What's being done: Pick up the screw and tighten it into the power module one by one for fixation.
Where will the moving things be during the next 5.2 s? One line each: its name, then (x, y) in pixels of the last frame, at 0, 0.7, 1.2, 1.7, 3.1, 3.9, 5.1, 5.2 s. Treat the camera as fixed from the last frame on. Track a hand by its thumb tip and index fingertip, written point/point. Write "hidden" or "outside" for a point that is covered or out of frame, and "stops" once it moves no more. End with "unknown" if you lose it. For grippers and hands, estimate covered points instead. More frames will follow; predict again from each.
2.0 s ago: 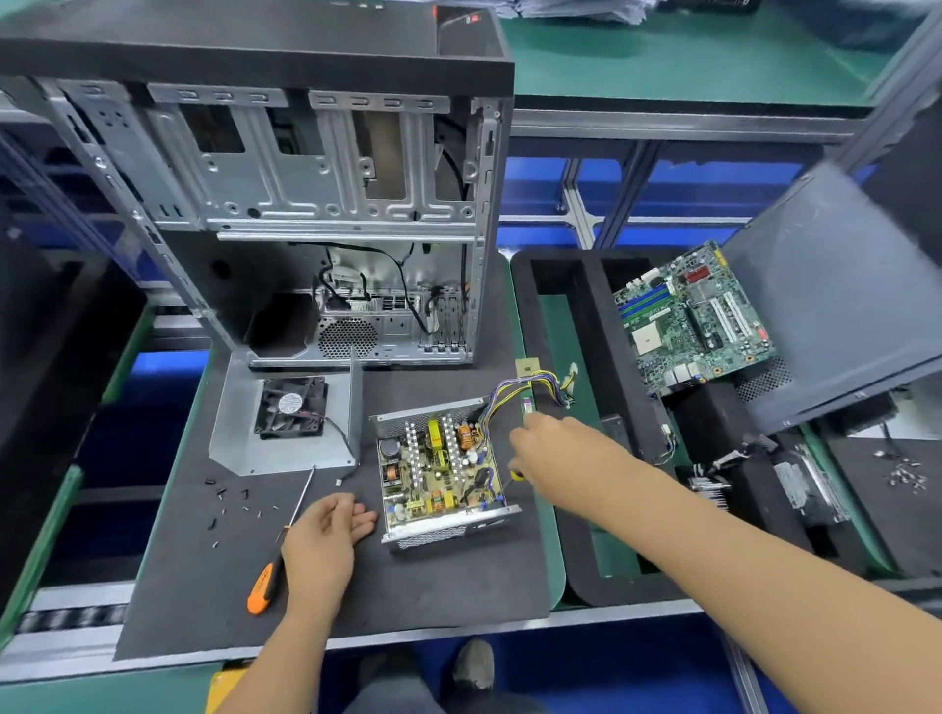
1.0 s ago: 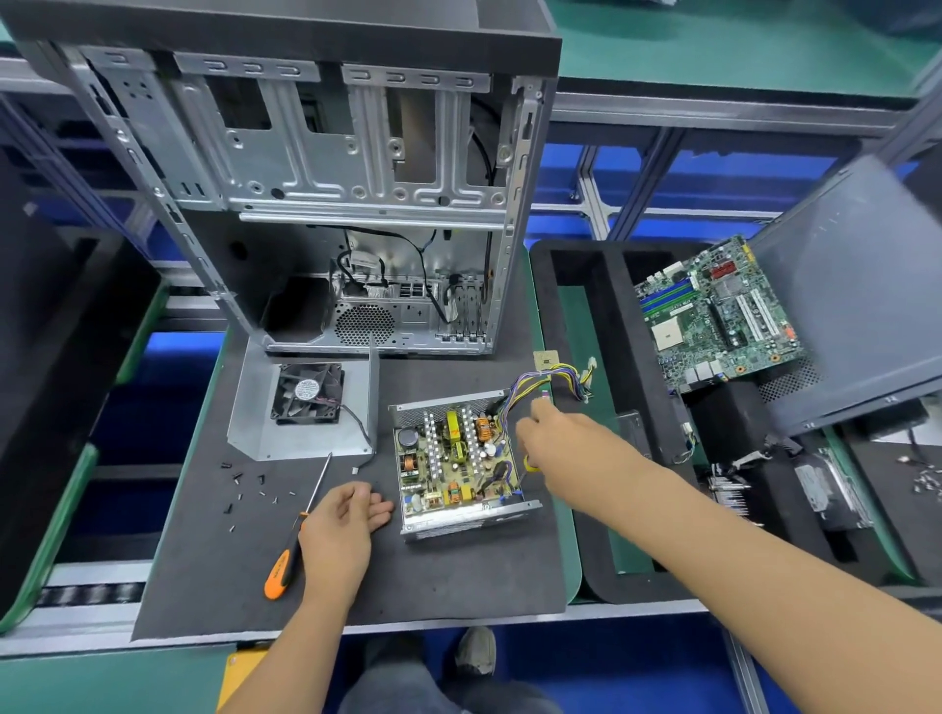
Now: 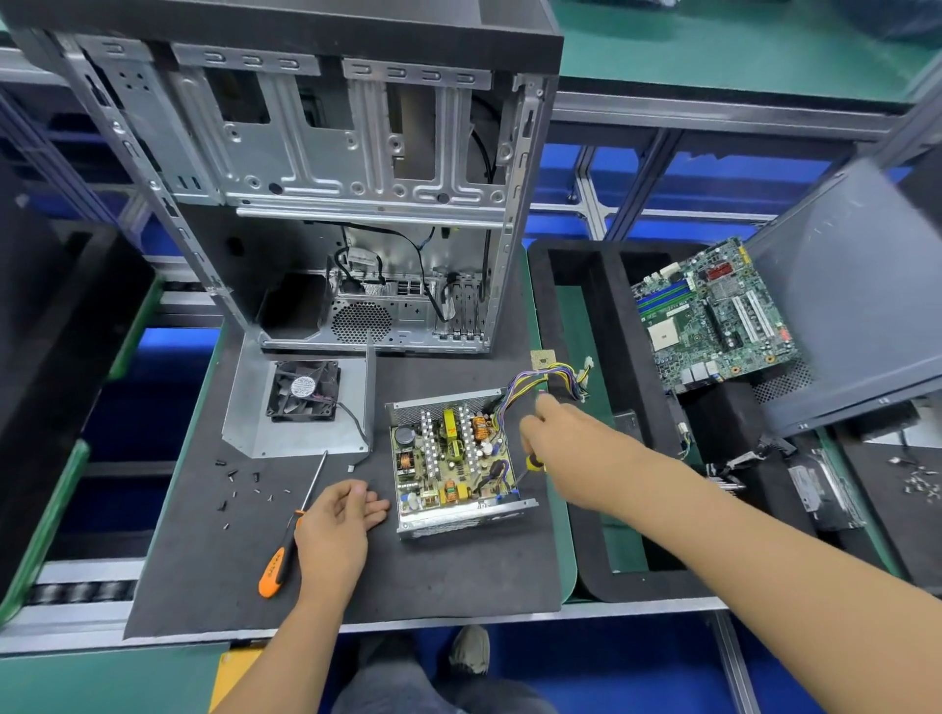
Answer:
open power supply module with wires: (455, 462) (455, 462) (455, 462) (455, 462) (447, 482) (452, 488) stops
yellow and black screwdriver: (533, 462) hidden hidden (566, 429) (562, 366) (555, 361) (592, 354) (593, 352)
left hand: (355, 485)/(365, 486) (354, 486)/(364, 488) (355, 487)/(366, 488) (361, 486)/(368, 484) (362, 581)/(393, 572) (538, 458)/(505, 429) (498, 455)/(504, 417) (498, 455)/(503, 421)
right hand: (561, 454)/(535, 439) (533, 446)/(535, 436) (523, 452)/(526, 434) (571, 420)/(620, 449) (516, 404)/(531, 403) (514, 408)/(533, 394) (536, 375)/(553, 381) (535, 369)/(559, 376)

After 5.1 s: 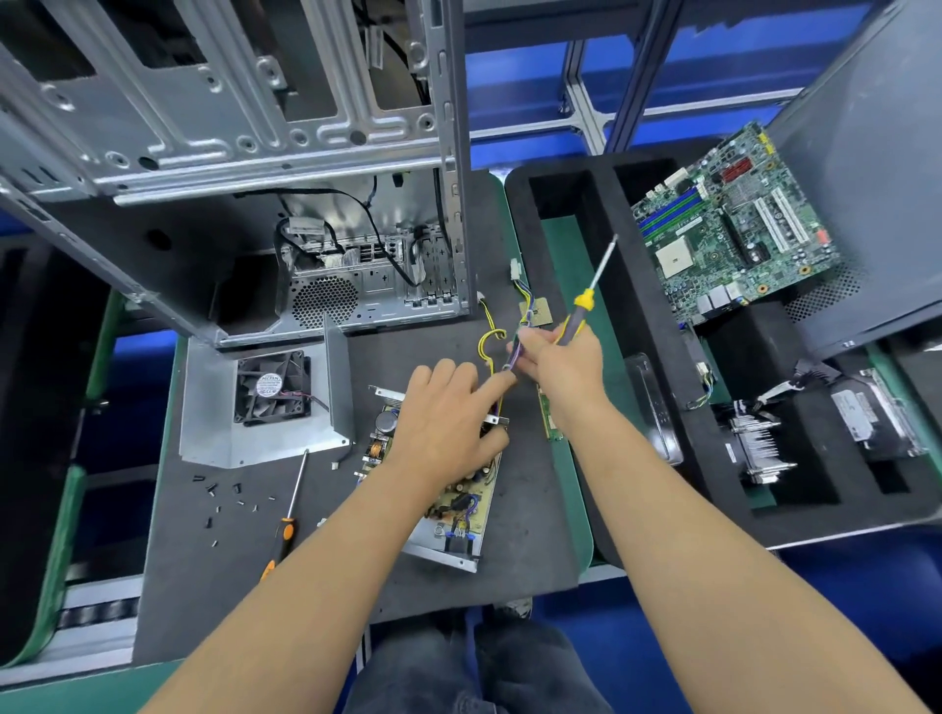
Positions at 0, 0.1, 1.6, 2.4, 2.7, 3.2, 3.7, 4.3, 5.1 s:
yellow and black screwdriver: (584, 300) (586, 298) (529, 389) (577, 367) (561, 372) (537, 366) (547, 390) stops
small screw: hidden hidden hidden (497, 414) (475, 409) (440, 400) (458, 404) (462, 405) (472, 413)
left hand: (491, 431)/(492, 387) (489, 431)/(492, 391) (403, 365)/(478, 379) (484, 418)/(505, 400) (480, 414)/(492, 403) (433, 409)/(438, 395) (443, 414)/(447, 398) (453, 418)/(457, 403) (460, 420)/(457, 391)
right hand: (523, 333)/(543, 338) (521, 326)/(548, 331) (474, 429)/(502, 418) (503, 415)/(546, 425) (495, 412)/(529, 431) (550, 395)/(549, 377) (585, 361)/(561, 386) (580, 366)/(558, 389) (547, 373)/(546, 387)

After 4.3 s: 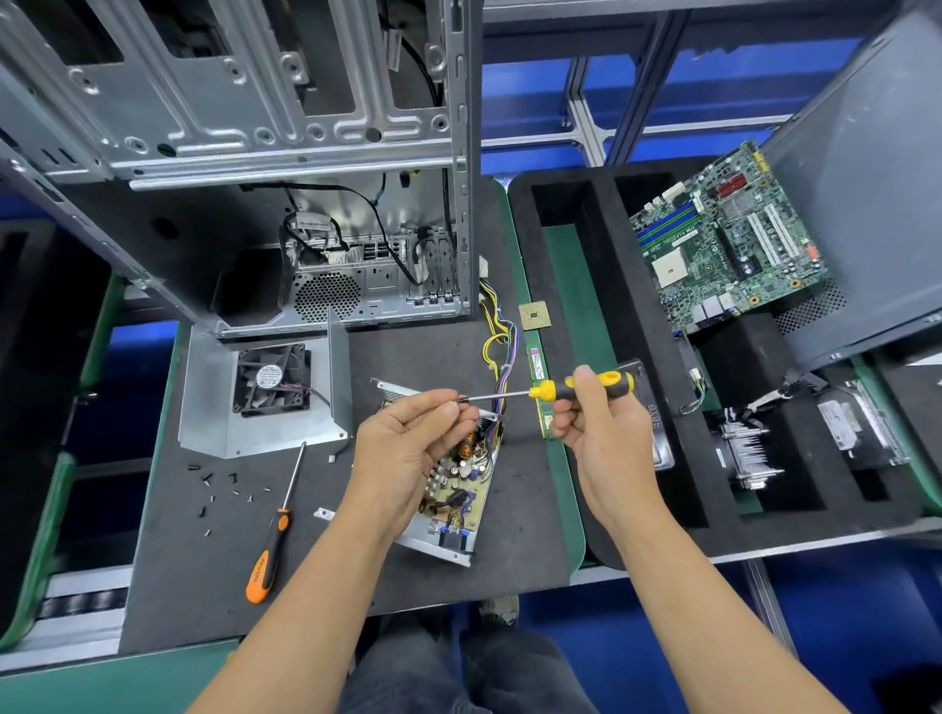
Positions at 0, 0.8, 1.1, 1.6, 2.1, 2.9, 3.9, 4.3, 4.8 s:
open power supply module with wires: (430, 474) (430, 474) (430, 474) (447, 473) (449, 478) (447, 478) (443, 476) stops
yellow and black screwdriver: (545, 390) (544, 391) (553, 395) (625, 408) (581, 420) (562, 421) (536, 416) (526, 406) (506, 427)
small screw: (462, 399) (471, 408) (481, 407) (544, 410) (512, 439) hidden hidden hidden hidden
left hand: (453, 412)/(458, 397) (460, 414)/(457, 386) (479, 413)/(466, 390) (518, 406)/(480, 404) (490, 390)/(466, 400) (492, 390)/(467, 400) stops
right hand: (578, 365)/(556, 387) (547, 371)/(545, 385) (560, 370)/(551, 388) (636, 387)/(626, 402) (559, 413)/(574, 421) (530, 418)/(552, 421) (509, 426)/(525, 421) (505, 420)/(517, 403) (509, 412)/(525, 408)

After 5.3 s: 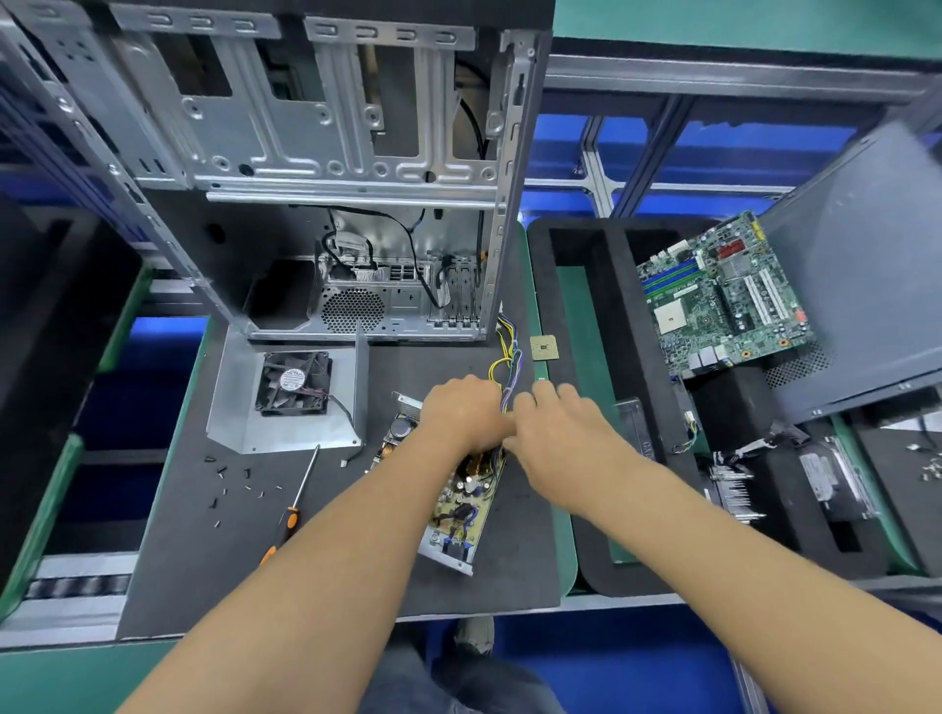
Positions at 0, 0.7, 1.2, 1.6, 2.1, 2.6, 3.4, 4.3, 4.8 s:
open power supply module with wires: (453, 483) (454, 482) (453, 480) (430, 489) (436, 486) stops
left hand: (499, 412)/(484, 416) (480, 410)/(482, 414) (497, 400)/(482, 417) (480, 470)/(464, 408) (431, 570)/(451, 416) (455, 575)/(449, 420) stops
right hand: (514, 431)/(523, 411) (525, 446)/(512, 458) (511, 426)/(498, 406) (508, 421)/(502, 412) (511, 425)/(522, 415) (533, 429)/(520, 414) (533, 406)/(509, 391) (525, 417)/(527, 414) (519, 412)/(530, 411)

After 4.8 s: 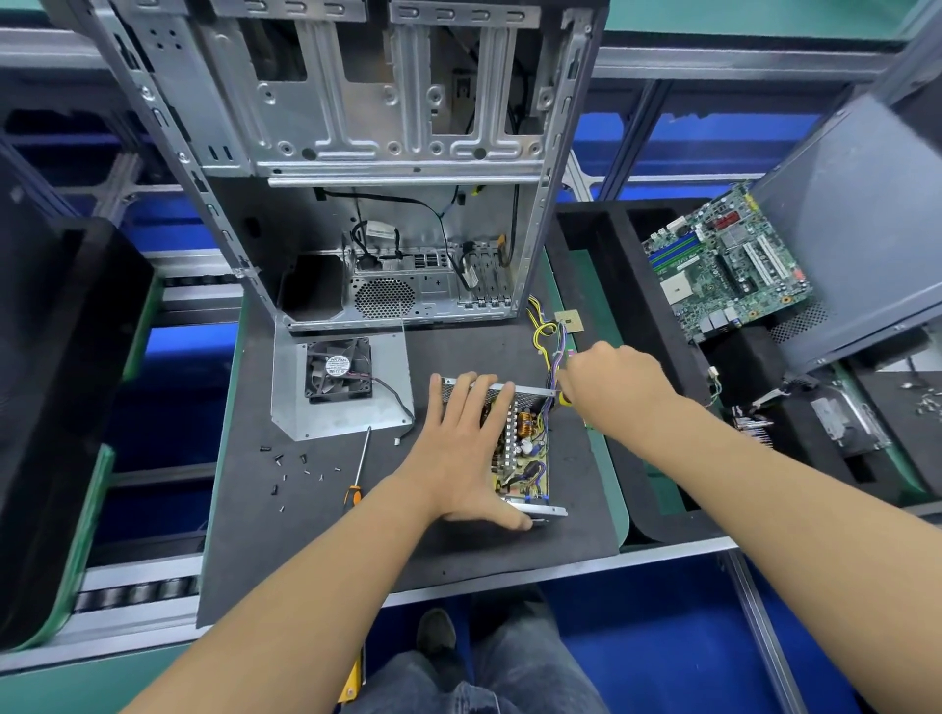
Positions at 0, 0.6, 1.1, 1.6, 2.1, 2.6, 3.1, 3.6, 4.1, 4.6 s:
right hand: (571, 371)/(578, 371) (586, 392)/(591, 373) (583, 383)/(573, 366) (583, 386)/(576, 370) (574, 386)/(567, 377) (579, 386)/(580, 378) (592, 379)/(574, 375) (579, 380)/(589, 371) (569, 375)/(563, 368) (579, 379)/(587, 370)

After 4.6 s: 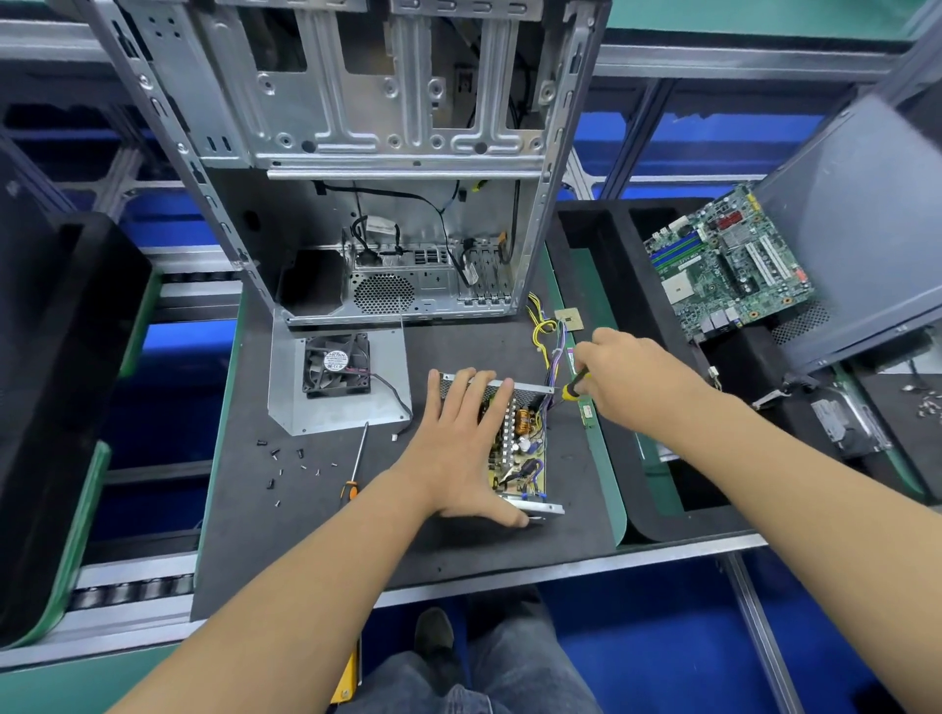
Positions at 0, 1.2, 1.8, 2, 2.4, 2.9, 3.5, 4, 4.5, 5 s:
yellow and black screwdriver: (571, 389) (558, 389) (568, 392) (567, 389) (564, 393) (576, 403) (601, 447) (556, 477) (556, 477) (589, 429)
left hand: (526, 520)/(502, 378) (480, 525)/(462, 468) (289, 492)/(295, 487) (311, 472)/(311, 465) (313, 466)/(314, 468) (319, 471)/(321, 467) (381, 464)/(384, 466) (437, 476)/(434, 483) (478, 490)/(482, 493) (512, 487)/(517, 487)
right hand: (579, 379)/(588, 369) (550, 360)/(581, 355) (576, 380)/(588, 368) (572, 380)/(591, 370) (558, 371)/(600, 375) (572, 379)/(610, 392) (554, 495)/(563, 491) (531, 518)/(560, 514) (534, 525)/(568, 510) (530, 476)/(570, 488)

